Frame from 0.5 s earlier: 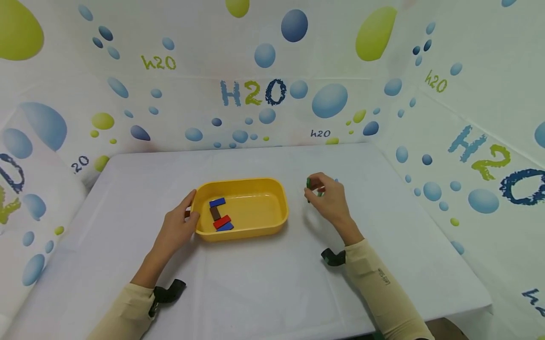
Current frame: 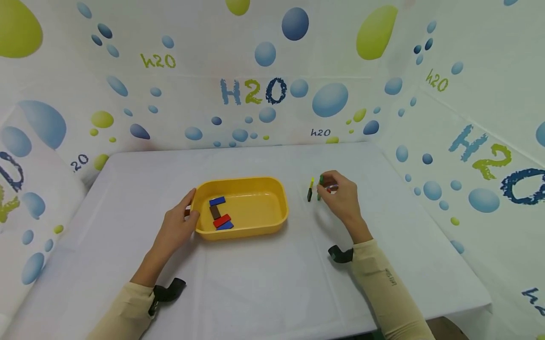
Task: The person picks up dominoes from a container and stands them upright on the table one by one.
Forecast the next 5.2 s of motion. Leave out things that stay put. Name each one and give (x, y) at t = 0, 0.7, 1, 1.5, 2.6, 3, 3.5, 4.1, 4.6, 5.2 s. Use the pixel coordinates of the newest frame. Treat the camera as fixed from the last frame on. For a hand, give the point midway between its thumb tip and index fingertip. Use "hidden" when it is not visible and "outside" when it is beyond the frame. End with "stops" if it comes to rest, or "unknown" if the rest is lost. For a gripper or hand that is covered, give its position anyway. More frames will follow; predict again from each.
dark green domino: (322, 180) (336, 180) (338, 183) (338, 185) (336, 191) stops
right hand: (313, 182) (327, 182) (329, 184) (328, 186) (329, 191) (329, 192) (329, 193) (330, 193) (335, 187) (320, 179)

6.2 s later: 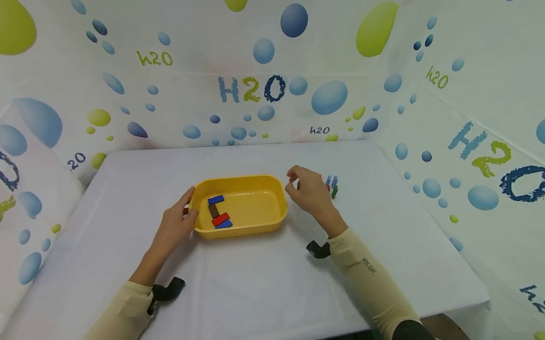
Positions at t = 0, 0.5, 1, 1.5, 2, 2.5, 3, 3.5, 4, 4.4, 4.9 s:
right hand: (282, 181) (258, 191) (245, 200) (234, 204) (226, 208) (220, 213) (215, 217) (217, 220) (220, 215) (213, 217) (214, 215)

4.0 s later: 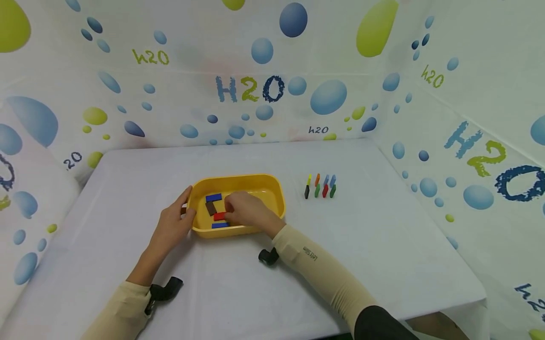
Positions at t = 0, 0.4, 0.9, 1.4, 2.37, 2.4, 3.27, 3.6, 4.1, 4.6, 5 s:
red domino: (221, 216) (221, 216) (223, 213) (224, 209) (231, 199) (231, 199) (242, 197) (247, 196) (256, 193) (265, 192) (275, 192)
right hand: (219, 216) (212, 217) (213, 216) (214, 212) (223, 202) (223, 201) (232, 199) (238, 199) (247, 195) (257, 194) (267, 194)

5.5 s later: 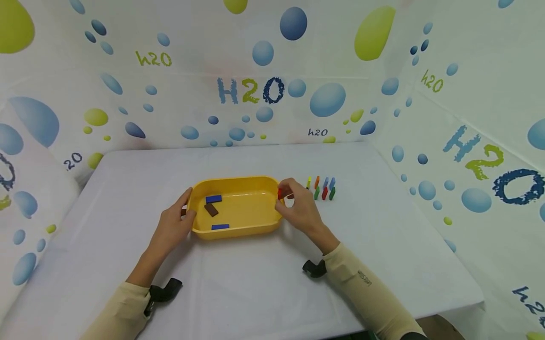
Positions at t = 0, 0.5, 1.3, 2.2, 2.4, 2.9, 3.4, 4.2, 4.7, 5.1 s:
red domino: (280, 194) (288, 195) (301, 197) (308, 200) (310, 200) (309, 201) stops
right hand: (271, 195) (279, 196) (291, 198) (300, 200) stops

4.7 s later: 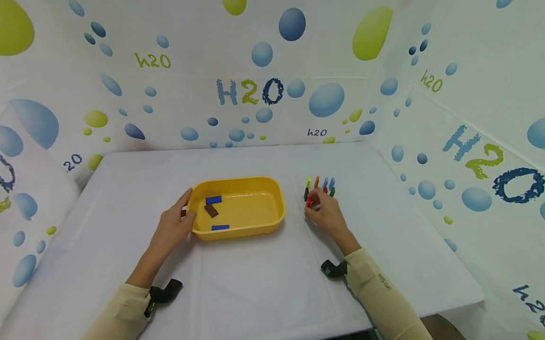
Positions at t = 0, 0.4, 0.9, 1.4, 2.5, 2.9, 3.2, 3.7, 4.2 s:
right hand: (300, 203) (302, 202) (296, 196) (265, 194) (226, 202) (213, 205) (206, 212) (203, 211) (199, 212)

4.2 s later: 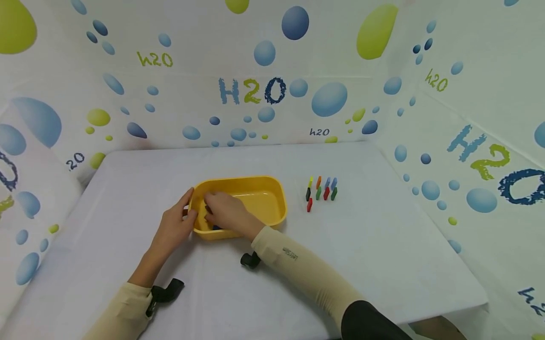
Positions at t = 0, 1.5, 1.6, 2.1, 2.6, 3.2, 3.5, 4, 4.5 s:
brown domino: (209, 210) (209, 212) (209, 212) (210, 211) (212, 208) (215, 204) (219, 202) (224, 199) (235, 197)
right hand: (201, 212) (201, 214) (201, 214) (203, 212) (204, 210) (205, 206) (209, 204) (212, 203) (224, 200)

